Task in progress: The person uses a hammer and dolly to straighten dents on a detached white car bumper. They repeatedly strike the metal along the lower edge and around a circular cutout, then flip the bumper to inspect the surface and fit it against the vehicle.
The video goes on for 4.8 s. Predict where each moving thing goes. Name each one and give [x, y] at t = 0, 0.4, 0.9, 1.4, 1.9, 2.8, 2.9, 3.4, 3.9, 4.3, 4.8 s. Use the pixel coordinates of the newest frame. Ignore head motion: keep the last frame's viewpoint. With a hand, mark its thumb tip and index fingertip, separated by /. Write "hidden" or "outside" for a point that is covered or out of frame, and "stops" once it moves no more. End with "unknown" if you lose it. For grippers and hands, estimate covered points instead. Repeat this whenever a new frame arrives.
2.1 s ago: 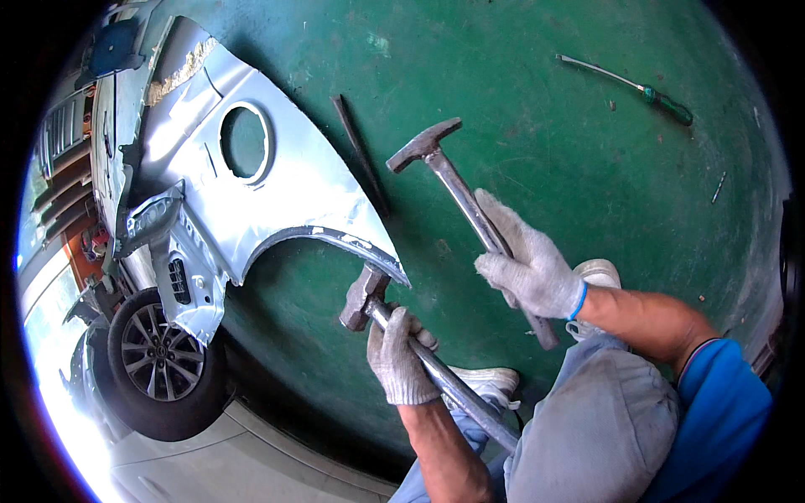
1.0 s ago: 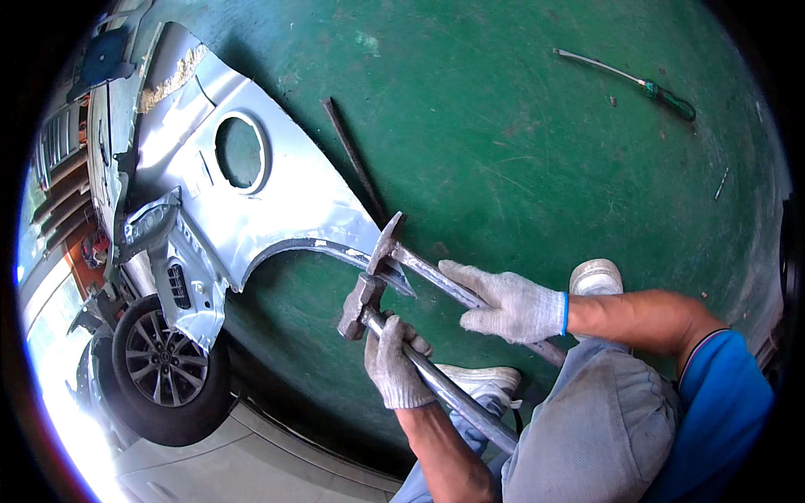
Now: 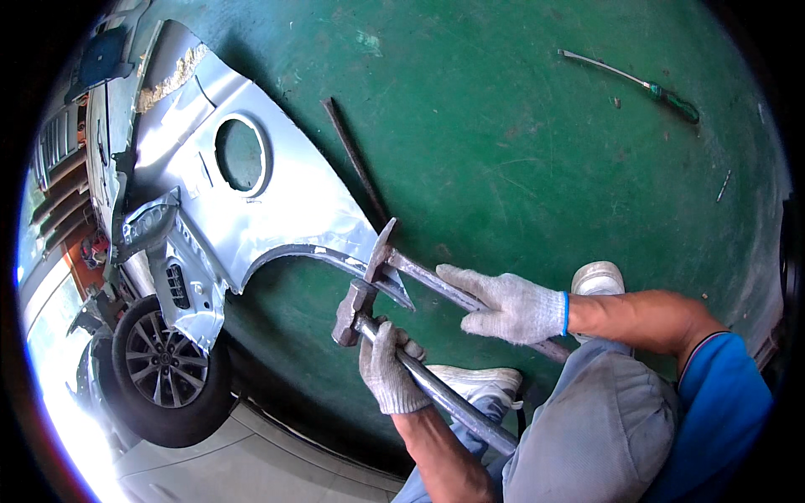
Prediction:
slim pick-head body hammer: [440, 285] [448, 292] [494, 183] [452, 294] [486, 204] [448, 314] [447, 324] [440, 272] [460, 282] [474, 234] [484, 238]
heavy block-head sledgehammer: [409, 362] [421, 368] [422, 368] [415, 369] [418, 368] [401, 400] [409, 401] [406, 389] [398, 375] stops
left hand: [385, 326]/[384, 321] [407, 336]/[402, 329] [409, 335]/[403, 326] [398, 336]/[394, 329] [406, 336]/[397, 327] [382, 367]/[379, 360] [392, 370]/[390, 363] [397, 362]/[393, 353] [385, 350]/[381, 345] [374, 349]/[369, 350] [387, 343]/[382, 346]
right hand: [469, 324]/[446, 264] [479, 333]/[458, 275] [510, 251]/[509, 180] [486, 338]/[465, 282] [498, 282]/[495, 226] [483, 355]/[458, 299] [481, 361]/[457, 309] [474, 318]/[457, 284] [466, 313]/[491, 305] [472, 261]/[489, 250] [482, 267]/[501, 258]

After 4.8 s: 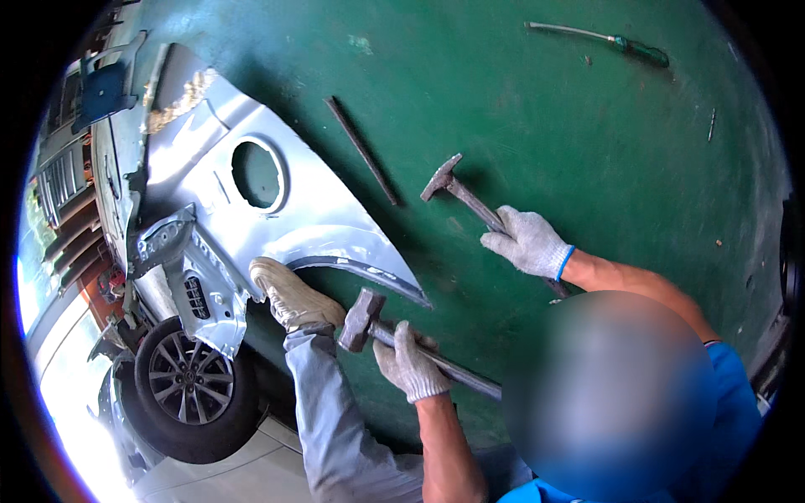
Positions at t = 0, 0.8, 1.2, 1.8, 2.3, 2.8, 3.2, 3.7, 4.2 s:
slim pick-head body hammer: [484, 211] [470, 292] [473, 280] [469, 298] [469, 302] [459, 295] [469, 297] [487, 272] [480, 303]
heavy block-head sledgehammer: [418, 351] [450, 357] [443, 358] [445, 357] [444, 356] [444, 357] [448, 359] stops
left hand: [403, 324]/[399, 329] [442, 334]/[432, 329] [439, 333]/[427, 331] [441, 332]/[430, 329] [441, 333]/[430, 331] [439, 332]/[427, 329] [445, 337]/[433, 333] stops
right hand: [487, 238]/[504, 228] [480, 319]/[494, 306] [483, 307]/[497, 296] [476, 319]/[491, 310] [474, 325]/[493, 315] [465, 318]/[483, 310] [476, 321]/[493, 312] [482, 308]/[496, 304] [485, 328]/[502, 318]

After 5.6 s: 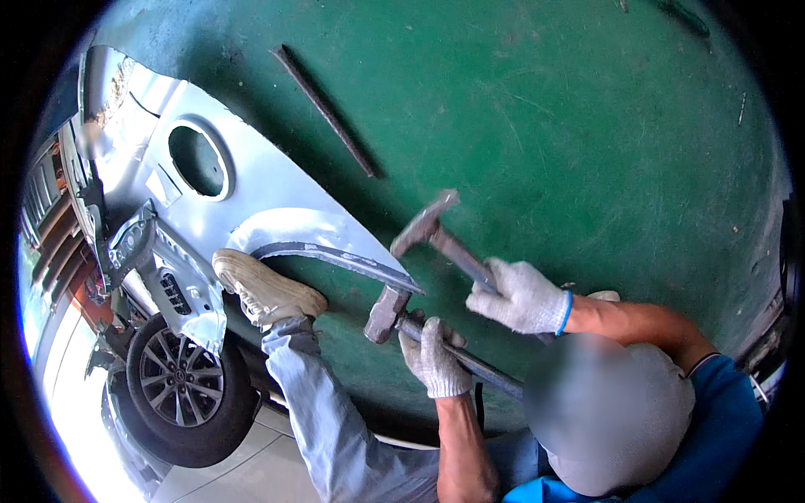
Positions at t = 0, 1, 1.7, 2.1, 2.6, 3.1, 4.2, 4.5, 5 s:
slim pick-head body hammer: [467, 262] [450, 282] [428, 249] [416, 266] [423, 244] [393, 233] [397, 241] [389, 219] [365, 230]
heavy block-head sledgehammer: [440, 347] [430, 339] [424, 332] [419, 329] [417, 325] [406, 317] [403, 311] [396, 307] [395, 301]
left hand: [435, 320]/[420, 314] [419, 310]/[404, 304] [411, 304]/[398, 298] [402, 301]/[391, 295] [401, 300]/[392, 293] [383, 289]/[377, 283] [378, 284]/[374, 277] [367, 280]/[365, 275] [359, 278]/[359, 272]
right hand: [470, 307]/[487, 292] [456, 314]/[477, 295] [433, 284]/[456, 272] [425, 296]/[447, 282] [425, 289]/[450, 286] [387, 268]/[420, 273] [388, 280]/[426, 283] [377, 263]/[412, 265] [348, 266]/[386, 268]

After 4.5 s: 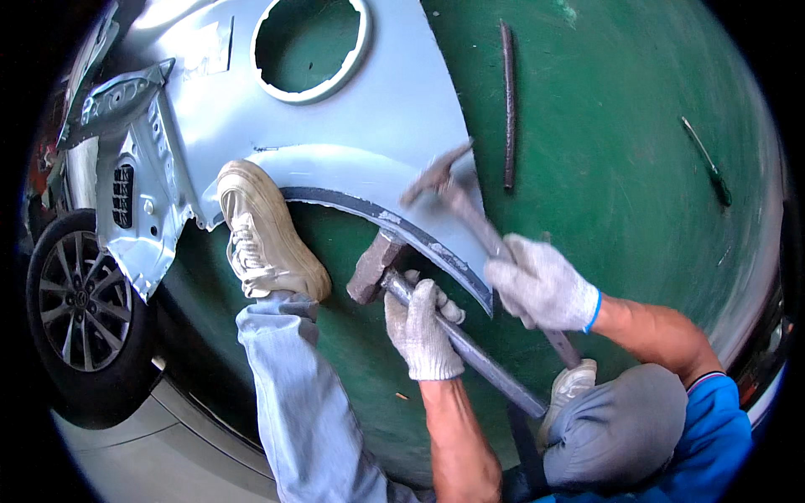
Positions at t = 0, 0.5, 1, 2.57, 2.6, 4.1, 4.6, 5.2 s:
slim pick-head body hammer: [483, 231] [461, 231] [566, 171] [621, 124] [610, 120] [330, 295] [551, 159] [263, 299]
heavy block-head sledgehammer: [434, 319] [433, 313] [443, 293] [475, 270] stops
silver-white car body panel with round cutout: [254, 106] [254, 106] [254, 106] [252, 90] [253, 90] [225, 111] [245, 98] [226, 114]
left hand: [427, 282]/[414, 275] [420, 277]/[409, 270] [424, 260]/[417, 260] [177, 249]/[185, 255] [179, 246]/[186, 254] [149, 252]/[130, 263] [186, 248]/[184, 245] [192, 263]/[194, 251]
right hand: [490, 268]/[506, 283] [464, 260]/[487, 277] [560, 225]/[570, 219] [623, 143]/[634, 118] [615, 132]/[627, 105] [267, 244]/[249, 233] [564, 181]/[572, 164] [294, 308]/[306, 282]

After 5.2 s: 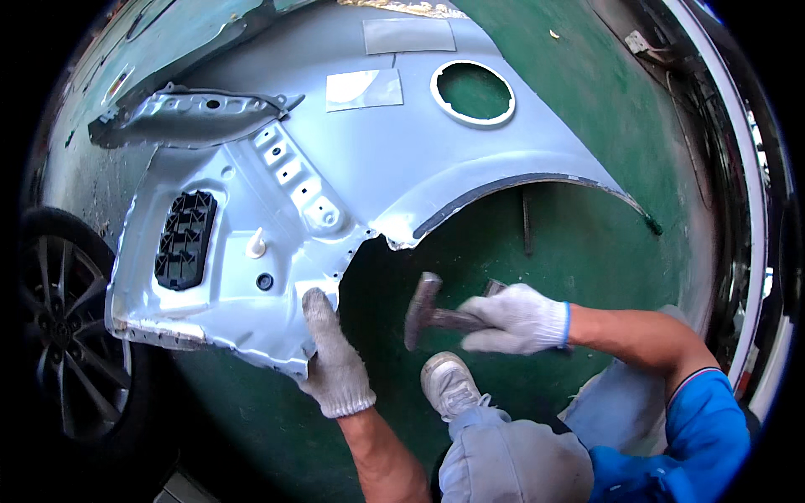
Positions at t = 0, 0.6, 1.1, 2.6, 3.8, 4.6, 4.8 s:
slim pick-head body hammer: [460, 321] [414, 332] [415, 302] [520, 275] [462, 218] [466, 178] [462, 216]
heavy block-head sledgehammer: [496, 289] [496, 289] [496, 289] [511, 350] [444, 326] [439, 321] [447, 318]
left hand: [313, 298]/[291, 295] [316, 308]/[292, 308] [322, 313]/[296, 315] [494, 321]/[500, 323] [413, 293]/[414, 305] [403, 296]/[408, 300] [405, 291]/[412, 296]
right hand: [472, 342]/[470, 315] [435, 345]/[440, 324] [431, 324]/[441, 304] [544, 294]/[530, 284] [470, 271]/[452, 239] [470, 233]/[457, 202] [469, 278]/[450, 239]

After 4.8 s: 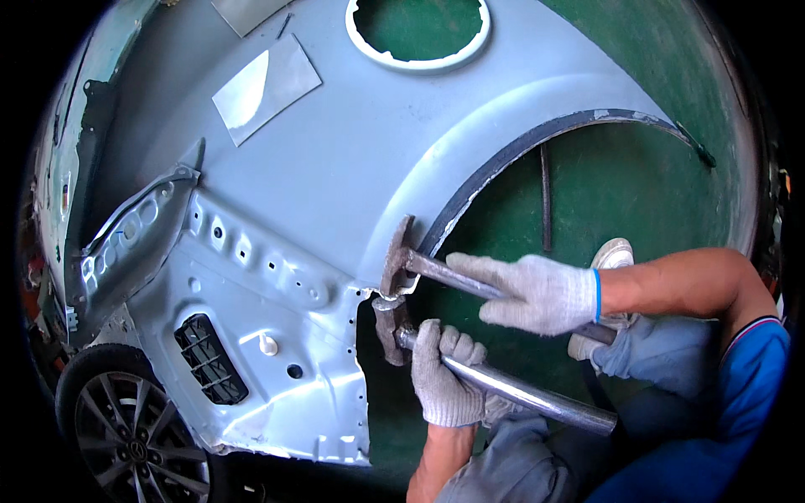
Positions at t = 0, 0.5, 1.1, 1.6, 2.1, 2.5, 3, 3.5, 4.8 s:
slim pick-head body hammer: [465, 283] [472, 277] [502, 244] [527, 344] [488, 406] [484, 367] [472, 327] [467, 330] [476, 336]
heavy block-head sledgehammer: [472, 371] [469, 366] [491, 341] [502, 349] [469, 385] [472, 264] [466, 284] [463, 282] [464, 271]
left hand: [425, 324]/[434, 329] [427, 318]/[437, 321] [503, 323]/[488, 298] [493, 319]/[492, 300] [510, 400]/[475, 363] [440, 342]/[452, 337] [405, 320]/[435, 297] [403, 320]/[434, 302] [402, 334]/[427, 317]
right hand: [489, 311]/[458, 249] [493, 306]/[472, 249] [548, 294]/[536, 250] [512, 317]/[523, 282] [478, 395]/[466, 381] [453, 254]/[462, 232] [464, 287]/[466, 263] [462, 288]/[466, 263] [460, 277]/[461, 253]

